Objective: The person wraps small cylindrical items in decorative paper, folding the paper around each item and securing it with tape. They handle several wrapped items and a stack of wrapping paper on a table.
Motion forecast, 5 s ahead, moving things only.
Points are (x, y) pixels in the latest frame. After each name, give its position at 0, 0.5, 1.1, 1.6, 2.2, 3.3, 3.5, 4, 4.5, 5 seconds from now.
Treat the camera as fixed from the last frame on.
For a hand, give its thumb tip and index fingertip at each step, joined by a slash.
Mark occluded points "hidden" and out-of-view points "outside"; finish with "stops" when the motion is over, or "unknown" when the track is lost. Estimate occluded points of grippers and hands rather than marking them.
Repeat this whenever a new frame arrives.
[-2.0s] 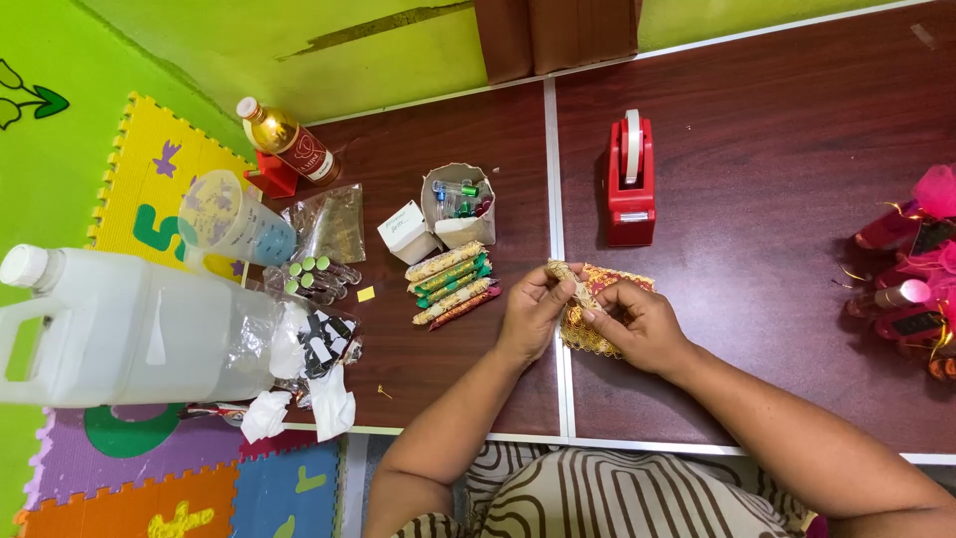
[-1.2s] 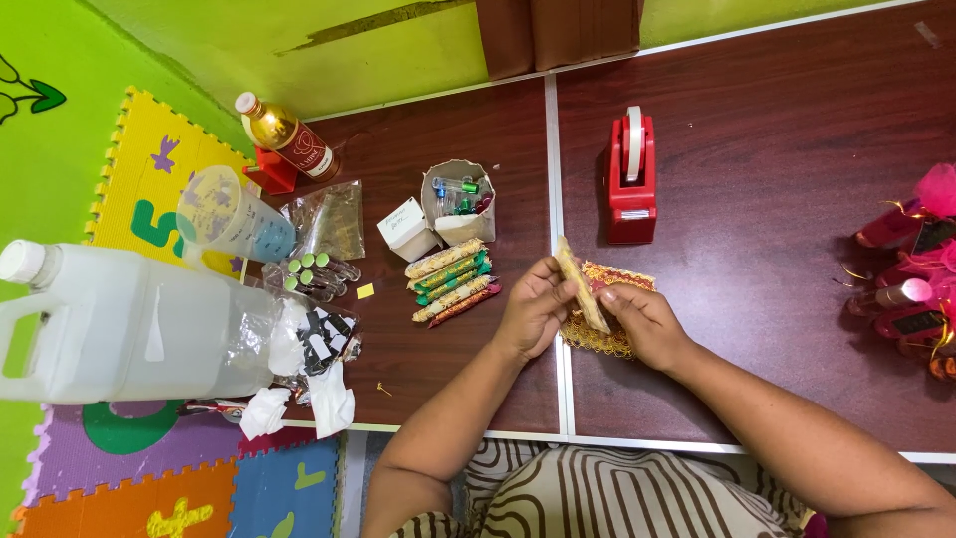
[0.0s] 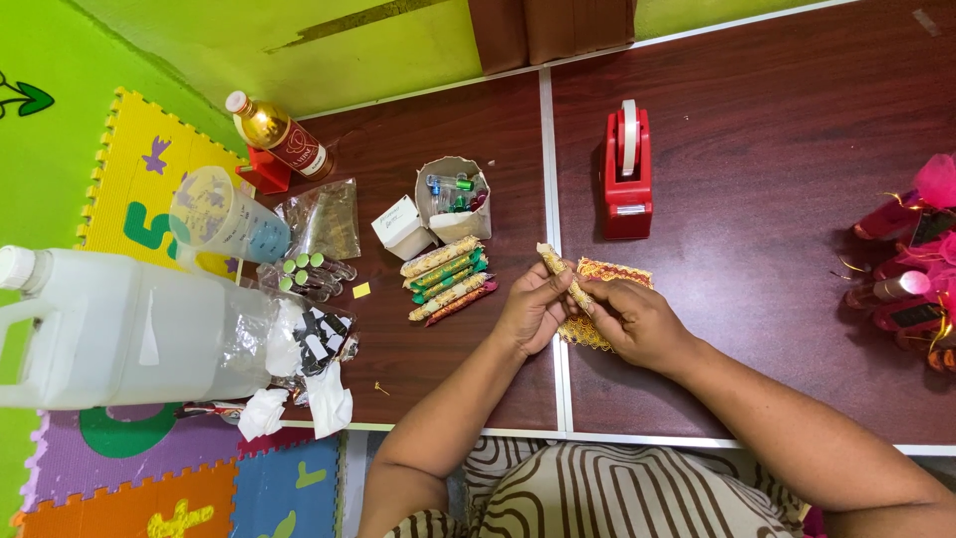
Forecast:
cream patterned paper-wrapped tube with red tip: (569, 281) (569, 279) (562, 276) (559, 291) (576, 297) (565, 285) (576, 293) (560, 279) (479, 283) (464, 311)
left hand: (571, 270)/(571, 265) (571, 272)/(571, 265) (568, 270)/(565, 262) (583, 293)/(571, 276) (562, 290)/(585, 276) (568, 290)/(590, 282) (566, 290)/(587, 277) (588, 295)/(573, 279) (512, 269)/(518, 252) (469, 317)/(469, 294)
right hand: (590, 307)/(585, 293) (588, 303)/(584, 290) (592, 299)/(580, 282) (586, 311)/(575, 274) (599, 305)/(592, 271) stops

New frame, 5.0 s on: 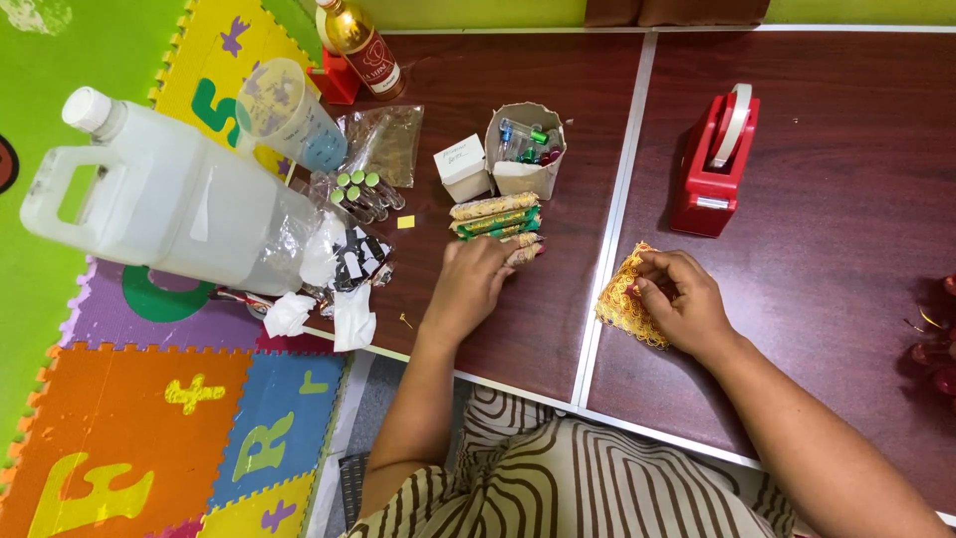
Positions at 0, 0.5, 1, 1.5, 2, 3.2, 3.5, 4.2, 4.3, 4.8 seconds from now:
green and gold paper-wrapped tube: (503, 232) (503, 232) (503, 232) (503, 232) (517, 224) (566, 305) (572, 308) (600, 287) stops
left hand: (511, 270)/(517, 247) (513, 278)/(512, 259) (500, 270)/(500, 270) (495, 257)/(492, 251) (505, 231)/(505, 217) (570, 319)/(578, 307) (590, 320)/(582, 292) (586, 273)/(590, 276) (590, 273)/(593, 274) (592, 277)/(603, 271)
right hand: (642, 282)/(642, 260) (640, 281)/(641, 261) (641, 280)/(638, 259) (641, 279)/(638, 259) (640, 279)/(637, 262) (644, 280)/(638, 274) (641, 282)/(640, 272) (644, 307)/(635, 271) (633, 312)/(630, 275) (622, 313)/(618, 295)

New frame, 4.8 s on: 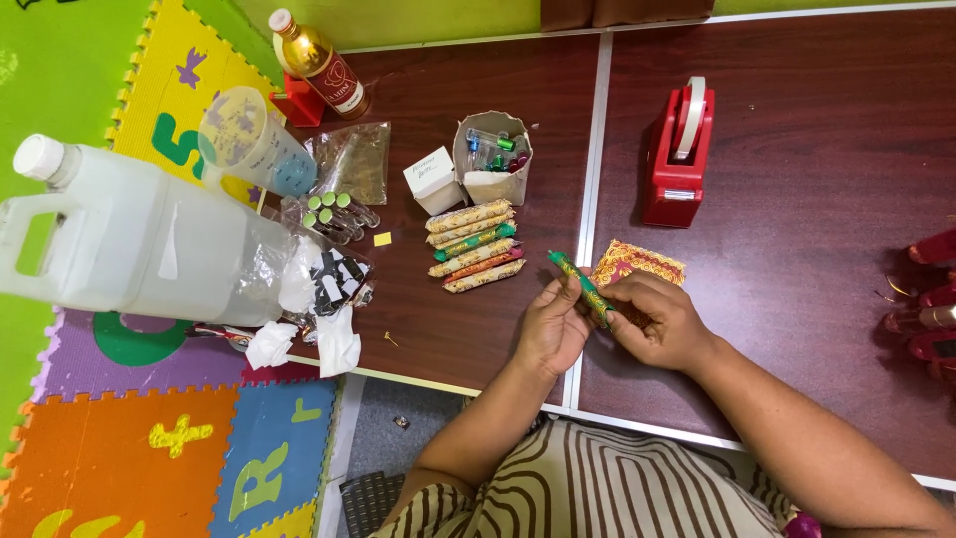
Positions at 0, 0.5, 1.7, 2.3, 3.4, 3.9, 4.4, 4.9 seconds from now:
green and gold paper-wrapped tube: (583, 288) (582, 288) (578, 286) (576, 285) (483, 273) (494, 266) (499, 263) (497, 258)
red and gold wrapping paper sheet: (633, 269) (633, 269) (633, 269) (633, 269) (607, 282) stops
left hand: (574, 277)/(584, 271) (572, 277)/(587, 270) (570, 281)/(585, 272) (572, 281)/(582, 273) (507, 285)/(492, 269) (497, 282)/(484, 266) (496, 275)/(489, 262) (490, 270)/(484, 264)

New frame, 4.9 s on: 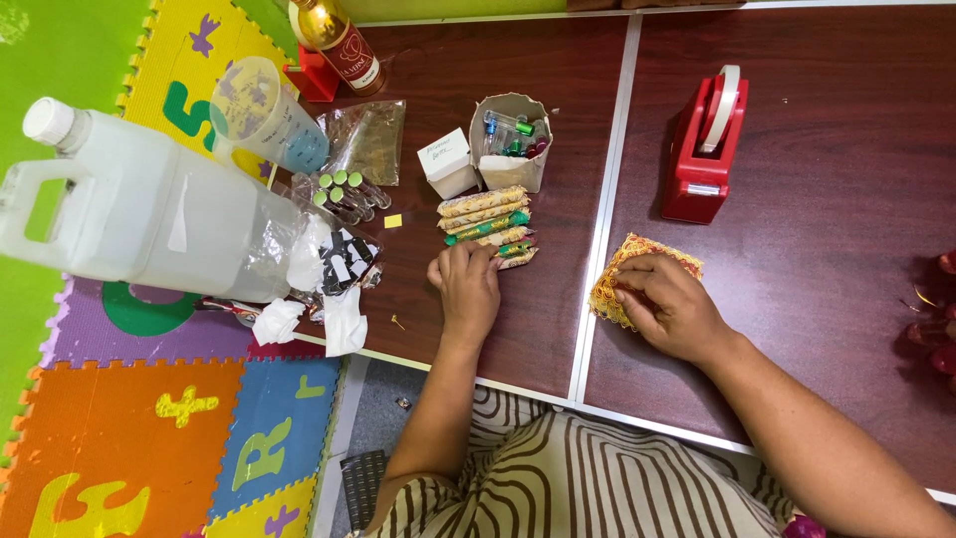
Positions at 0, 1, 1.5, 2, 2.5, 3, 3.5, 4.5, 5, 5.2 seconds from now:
green and gold paper-wrapped tube: (509, 250) (489, 262) stops
cream patterned paper-wrapped tube with orange tip: (482, 200) (498, 199) (574, 243) (603, 279) (579, 262) (576, 258) (584, 280) (600, 305) (571, 266) (567, 261)
red and gold wrapping paper sheet: (615, 276) (621, 292) (624, 295) (626, 303) (619, 304) (618, 306) (627, 311) (620, 313) (629, 314) (630, 317)
left hand: (501, 261)/(495, 254) (483, 215)/(484, 202) (564, 246)/(577, 227) (598, 284)/(611, 268) (566, 248)/(578, 247) (563, 247)/(580, 241) (577, 272)/(583, 250) (600, 313)/(603, 297) (558, 258)/(569, 251) (556, 254)/(572, 245)
right hand: (618, 291)/(613, 278) (620, 293)/(616, 284) (627, 292)/(623, 277) (639, 285)/(640, 263) (639, 286)/(631, 265) (627, 300)/(622, 278) (617, 316)/(611, 292) (628, 299)/(627, 265) (615, 324)/(623, 286) (617, 325)/(623, 286)

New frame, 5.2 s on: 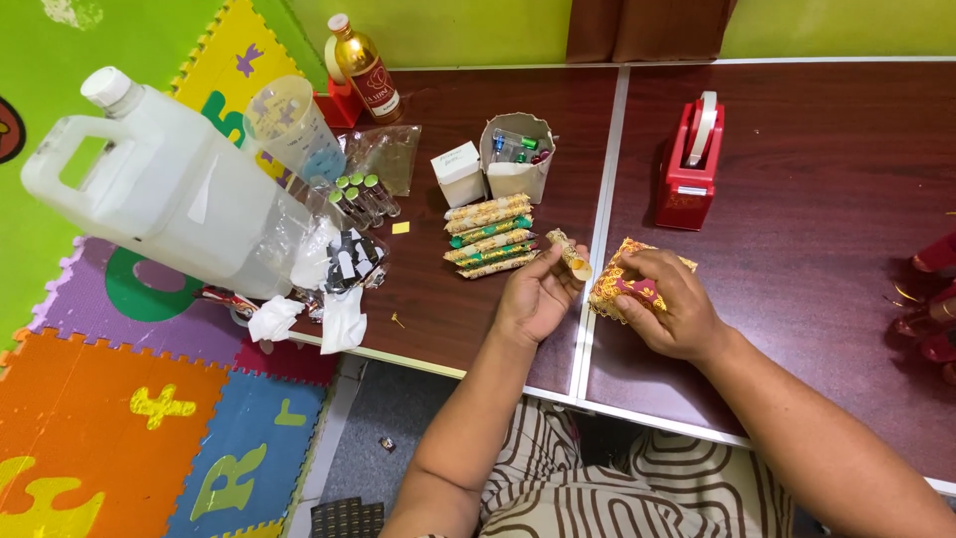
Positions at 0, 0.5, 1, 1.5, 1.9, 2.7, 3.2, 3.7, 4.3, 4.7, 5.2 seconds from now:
cream patterned paper-wrapped tube with orange tip: (569, 254) (595, 228) (619, 251) (616, 242) (619, 249) (603, 235) (609, 245) (605, 243) (604, 243) (599, 240) (620, 243)
red and gold wrapping paper sheet: (632, 287) (641, 294) (664, 286) (659, 287) (659, 284) (650, 278) (655, 282) (652, 282) (649, 282) stops
left hand: (559, 246)/(573, 240) (580, 214)/(596, 209) (602, 239)/(608, 235) (613, 242)/(616, 226) (621, 264)/(622, 224) (600, 242)/(601, 221) (602, 244)/(607, 231) (601, 243)/(604, 230) (601, 243)/(605, 228) (600, 244)/(603, 227) (628, 258)/(623, 233)
right hand: (620, 295)/(625, 255) (657, 296)/(635, 242) (647, 273)/(636, 239) (637, 277)/(635, 252) (650, 282)/(656, 250) (645, 276)/(656, 243) (630, 277)/(633, 254) (633, 272)/(630, 257) (631, 271)/(630, 260) (629, 272)/(630, 258) (636, 278)/(637, 252)

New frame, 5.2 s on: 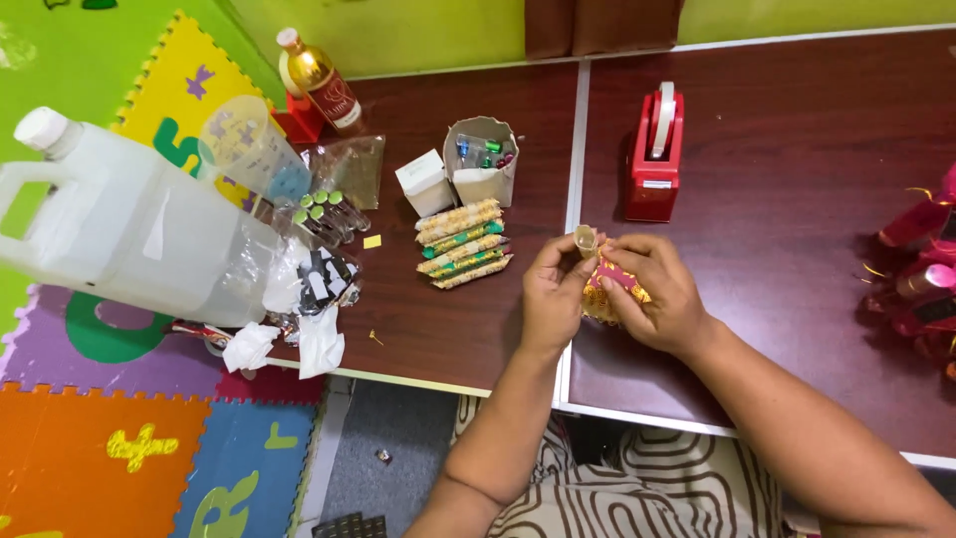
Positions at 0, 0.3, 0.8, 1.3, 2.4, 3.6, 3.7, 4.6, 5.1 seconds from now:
cream patterned paper-wrapped tube with orange tip: (587, 244) (593, 247) (601, 255) (614, 246) (608, 281) (614, 278) (616, 283) (615, 269) (615, 272)
red and gold wrapping paper sheet: (614, 282) (617, 276) (621, 260) (622, 243) (630, 268) stops
left hand: (597, 258)/(590, 233) (595, 260)/(595, 235) (599, 256)/(609, 237) (607, 259)/(619, 230) (600, 267)/(604, 257) (610, 274)/(615, 259) (611, 276)/(617, 261) (621, 278)/(621, 248) (620, 275)/(616, 262)
right hand: (606, 278)/(604, 253) (607, 275)/(603, 250) (609, 278)/(613, 259) (621, 269)/(636, 244) (620, 247)/(617, 247) (627, 257)/(632, 244) (626, 255)/(632, 247) (619, 271)/(630, 257) (616, 284)/(638, 278)

